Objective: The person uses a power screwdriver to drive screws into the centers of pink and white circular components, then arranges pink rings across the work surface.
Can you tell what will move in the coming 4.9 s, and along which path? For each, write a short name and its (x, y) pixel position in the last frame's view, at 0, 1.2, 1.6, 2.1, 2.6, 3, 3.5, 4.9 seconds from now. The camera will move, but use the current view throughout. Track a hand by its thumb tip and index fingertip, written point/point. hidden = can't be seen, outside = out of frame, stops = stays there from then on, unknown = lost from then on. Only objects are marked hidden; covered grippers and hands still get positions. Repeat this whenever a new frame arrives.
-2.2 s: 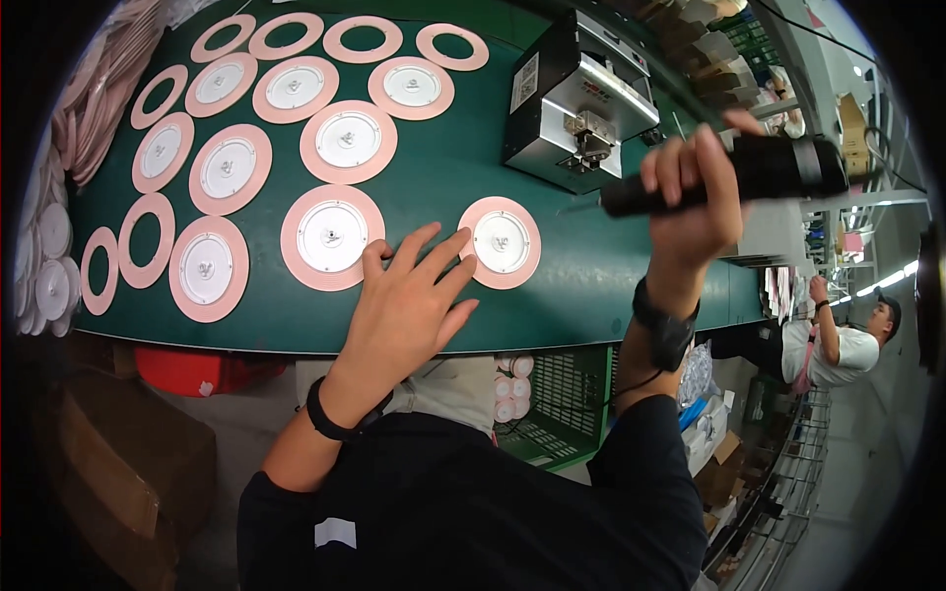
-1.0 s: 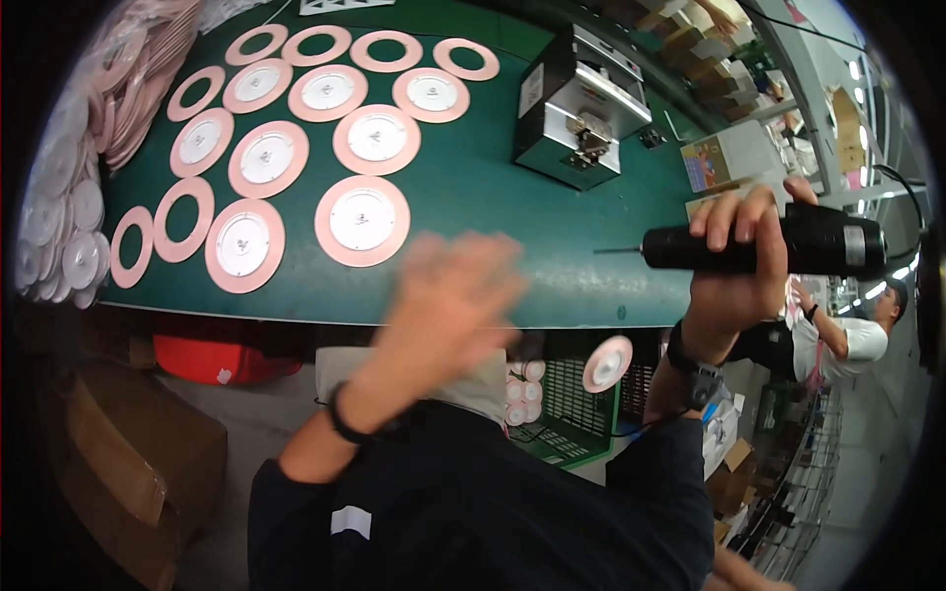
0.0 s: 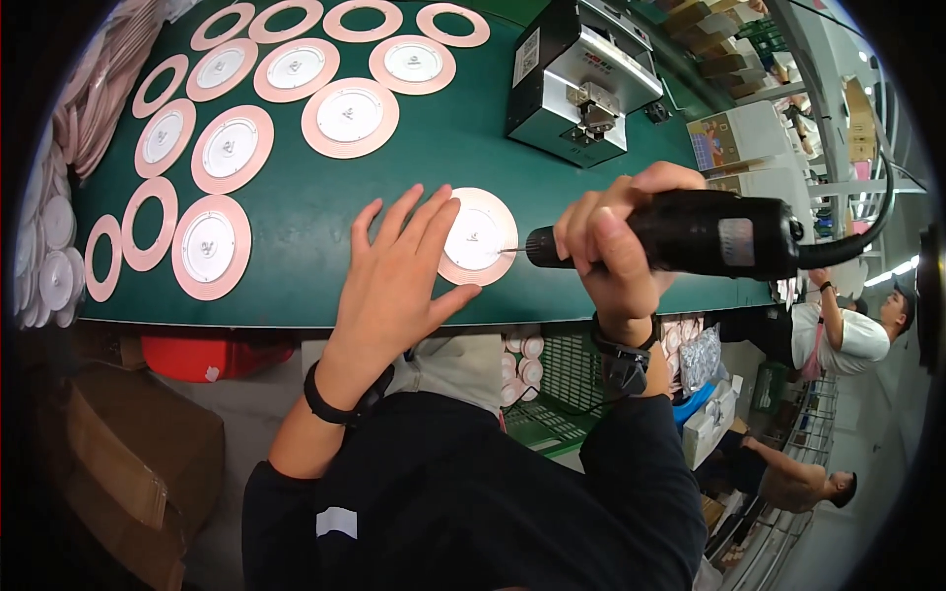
black power screwdriver: (665, 236) (683, 178) (648, 179) (663, 186) (631, 169) (760, 108) (696, 170) (612, 162)
right hand: (606, 219)/(646, 173) (654, 139)/(677, 107) (574, 161)/(609, 117) (601, 163)/(637, 119) (547, 161)/(587, 136) (722, 53)/(746, 42) (658, 120)/(681, 76) (519, 153)/(559, 97)

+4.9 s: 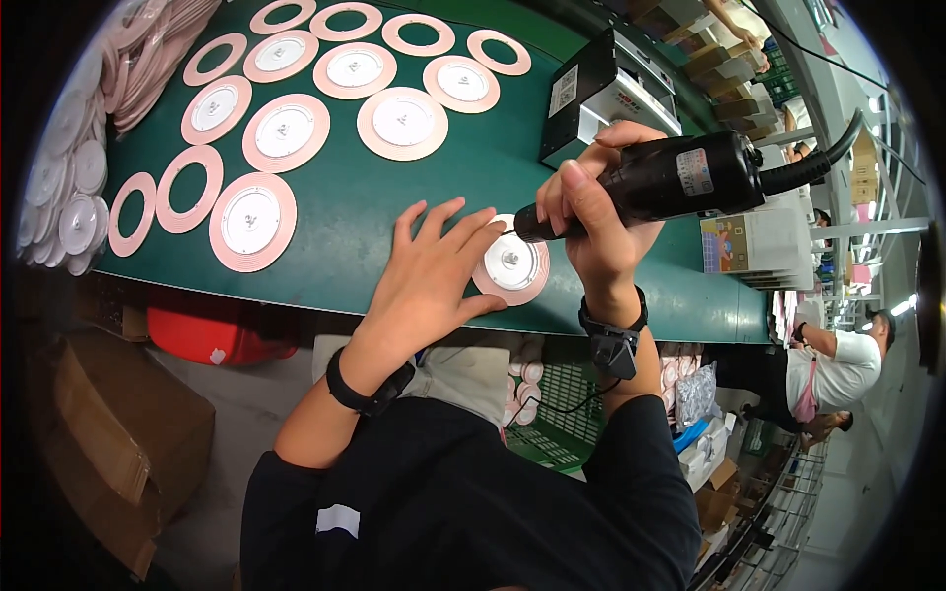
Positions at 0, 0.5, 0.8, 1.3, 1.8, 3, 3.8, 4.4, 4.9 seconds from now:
black power screwdriver: (641, 186) (635, 186) (763, 162) (719, 243) (653, 280) (759, 197) (701, 229) (673, 206) (673, 208)
pink and white disc: (285, 133) (285, 133) (285, 133) (285, 133) (285, 133) (330, 152) (519, 247) stops
pink and white disc: (253, 222) (253, 222) (253, 222) (253, 222) (253, 222) (279, 239) (423, 246) stops
left hand: (497, 300)/(500, 227) (497, 298)/(497, 225) (501, 302)/(498, 229) (498, 297)/(499, 235) (499, 298)/(503, 235) (363, 245)/(330, 188) (468, 307)/(481, 272) stops
right hand: (567, 171)/(604, 129) (562, 171)/(597, 148) (740, 113)/(759, 102) (698, 213)/(721, 189) (588, 261)/(629, 239) (746, 161)/(762, 150) (664, 196)/(688, 174) (621, 183)/(648, 156) (622, 188)/(649, 162)

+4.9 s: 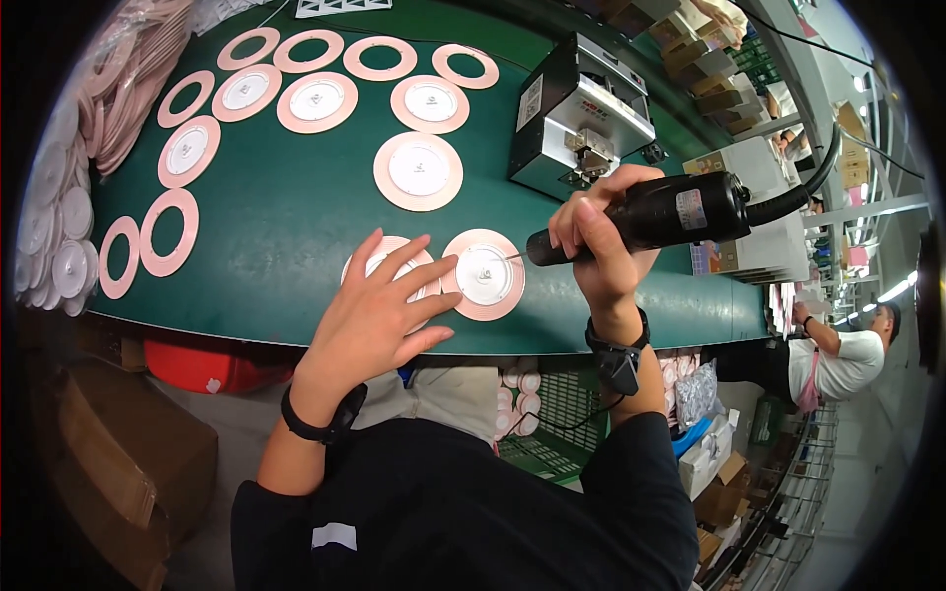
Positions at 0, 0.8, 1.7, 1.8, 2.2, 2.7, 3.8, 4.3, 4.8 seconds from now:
black power screwdriver: (641, 220) (706, 114) (619, 193) (621, 192) (712, 120) (672, 294) (713, 140) (629, 271) (615, 265)
left hand: (445, 335)/(453, 302) (448, 329)/(464, 296) (461, 360)/(471, 305) stops
right hand: (585, 204)/(614, 173) (679, 81)/(704, 69) (557, 178)/(595, 156) (570, 169)/(608, 143) (686, 82)/(713, 78) (636, 269)/(673, 236) (686, 105)/(705, 97) (572, 250)/(610, 219) (539, 252)/(585, 221)

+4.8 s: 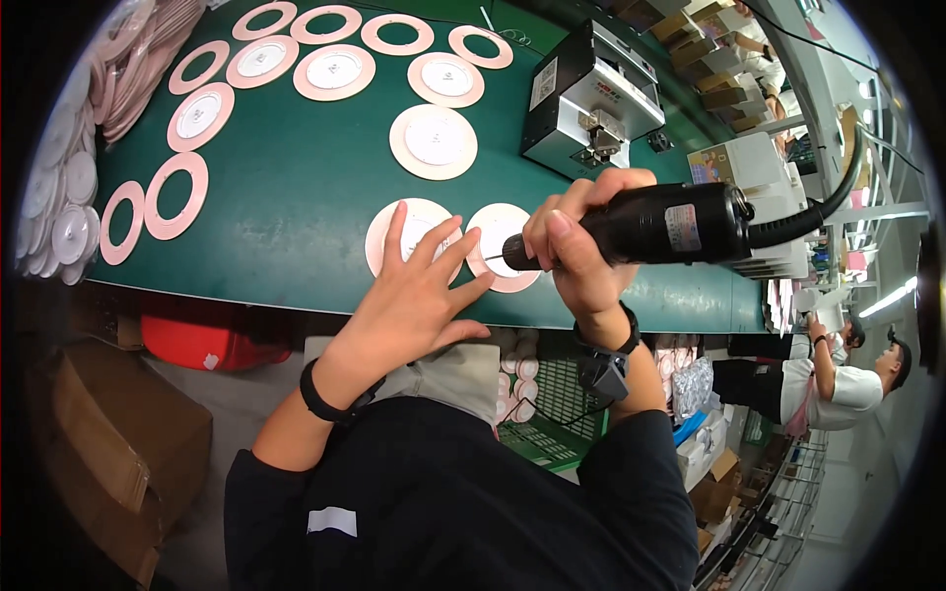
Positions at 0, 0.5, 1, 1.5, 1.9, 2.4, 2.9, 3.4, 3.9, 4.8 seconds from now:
black power screwdriver: (630, 232) (774, 246) (705, 123) (718, 112) (661, 245) (648, 255) (686, 227) (709, 146) (629, 189) (715, 110)
pink and white disc: (504, 248) (614, 367) hidden hidden hidden hidden hidden hidden hidden hidden
pink and white disc: (415, 245) (416, 246) (476, 265) stops
left hand: (481, 335)/(489, 282) (477, 332)/(485, 259) (461, 310)/(456, 225) stops
right hand: (556, 217)/(602, 189) (776, 211)/(805, 175) (674, 92)/(695, 84) (694, 80)/(714, 70) (627, 226)/(655, 188) (586, 235)/(621, 210) (660, 200)/(689, 169) (684, 110)/(697, 96) (561, 167)/(593, 147) (680, 67)/(705, 65)

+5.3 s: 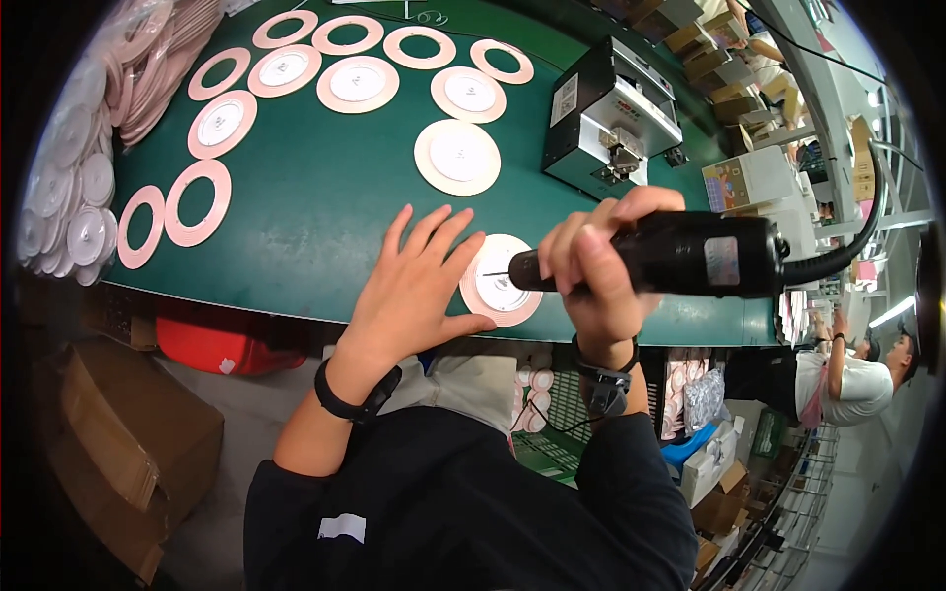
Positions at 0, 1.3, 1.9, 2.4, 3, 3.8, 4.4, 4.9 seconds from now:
black power screwdriver: (650, 257) (733, 159) (652, 299) (658, 320) (652, 310) (708, 435) (715, 482) (711, 480)
right hand: (596, 234)/(632, 199) (715, 123)/(727, 117) (582, 286)/(620, 263) (605, 314)/(639, 262) (595, 298)/(631, 271) (719, 446)/(745, 411) (734, 498)/(762, 458) (731, 499)/(751, 460)

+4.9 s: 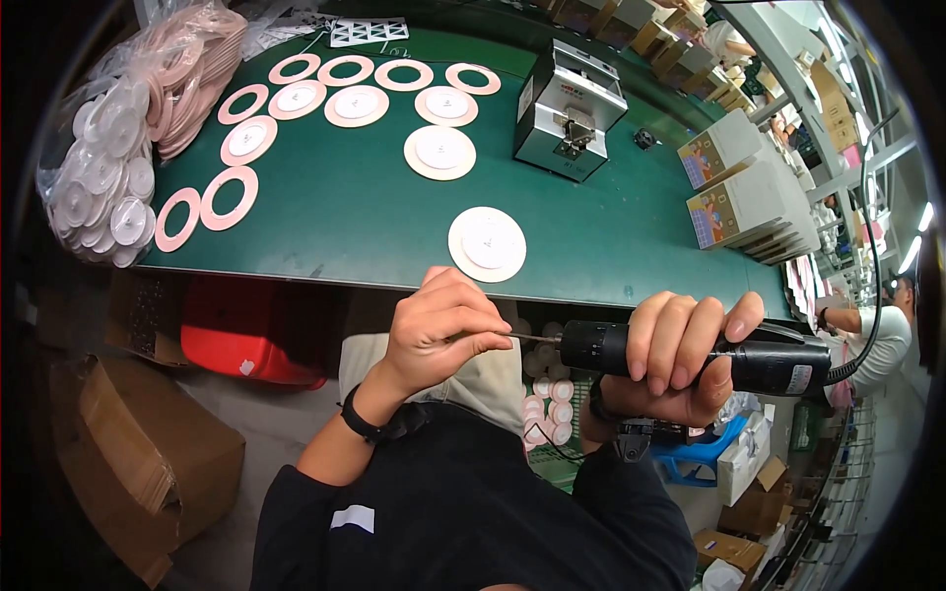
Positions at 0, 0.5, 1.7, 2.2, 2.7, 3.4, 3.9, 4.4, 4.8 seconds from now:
black power screwdriver: (698, 355) (628, 239) (721, 333) (726, 241) (655, 67) (564, 120) (581, 92) (660, 81) (591, 108)
pink and white disc: (486, 244) (485, 245) (576, 320) hidden hidden hidden hidden hidden hidden
pink and white disc: (439, 152) (439, 152) (439, 152) (452, 185) (455, 192) (463, 197) (468, 196) (476, 204) (477, 210)
left hand: (509, 345)/(500, 331) (482, 290)/(482, 238) (527, 300)/(525, 252) (429, 213)/(440, 174) (419, 208)/(469, 173) (423, 212)/(483, 174) (427, 215)/(485, 171) (437, 228)/(489, 177) (433, 228)/(490, 183)
right hand: (726, 367)/(738, 327) (587, 232)/(620, 206) (745, 320)/(769, 281) (714, 213)/(731, 179) (623, 49)/(634, 41) (524, 122)/(550, 98) (547, 92)/(562, 65) (638, 57)/(650, 43) (563, 94)/(581, 67)

